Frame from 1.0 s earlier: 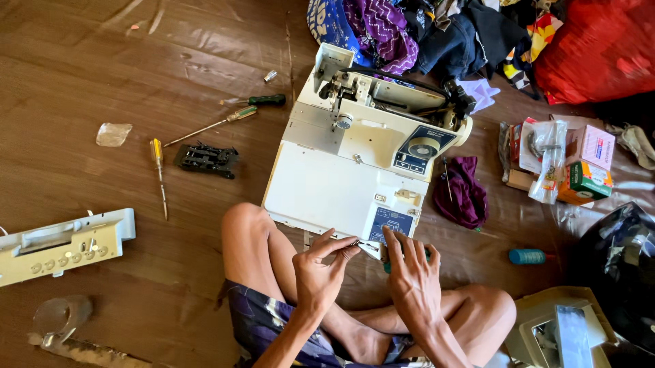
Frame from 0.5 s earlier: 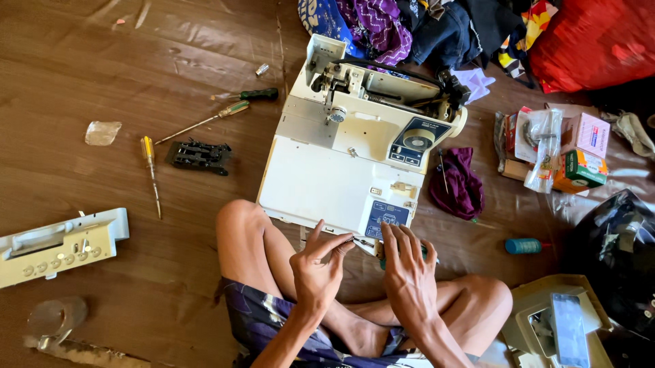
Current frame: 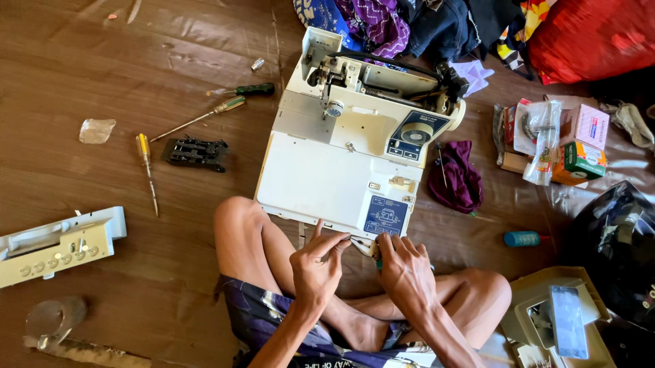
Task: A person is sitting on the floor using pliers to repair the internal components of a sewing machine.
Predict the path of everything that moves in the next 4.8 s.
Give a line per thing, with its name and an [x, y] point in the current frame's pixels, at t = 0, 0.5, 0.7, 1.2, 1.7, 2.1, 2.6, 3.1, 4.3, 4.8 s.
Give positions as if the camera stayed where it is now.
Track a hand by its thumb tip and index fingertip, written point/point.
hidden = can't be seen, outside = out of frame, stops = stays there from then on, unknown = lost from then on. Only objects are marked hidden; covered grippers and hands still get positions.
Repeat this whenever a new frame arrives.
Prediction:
green-handled pliers: [375, 250] [376, 254] [378, 259] [382, 255] [383, 249] [379, 248] [395, 247] [376, 251] stops
left hand: [338, 242]/[348, 232] [349, 239]/[352, 233] [353, 243]/[355, 240] [355, 233]/[359, 233] [357, 238]/[359, 236] [354, 237]/[357, 235] [355, 229]/[358, 229] [360, 237]/[358, 224] [359, 236]/[357, 228] [355, 232]/[353, 228]
right hand: [391, 257]/[382, 248] [393, 266]/[384, 253] [369, 264]/[381, 261] [379, 261]/[375, 248] [398, 264]/[376, 229] [395, 263]/[378, 230] [382, 249]/[384, 224] [359, 258]/[360, 255] [363, 254]/[366, 232] [365, 253]/[369, 236]

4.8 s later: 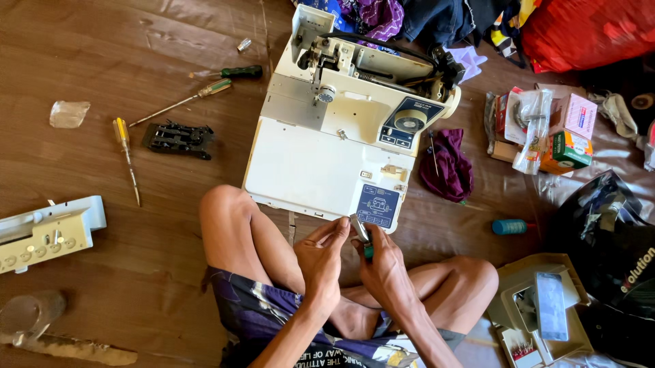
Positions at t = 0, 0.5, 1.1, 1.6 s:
right hand: [359, 243]/[363, 226] [354, 244]/[363, 248] [352, 244]/[356, 246] [351, 241]/[355, 246]

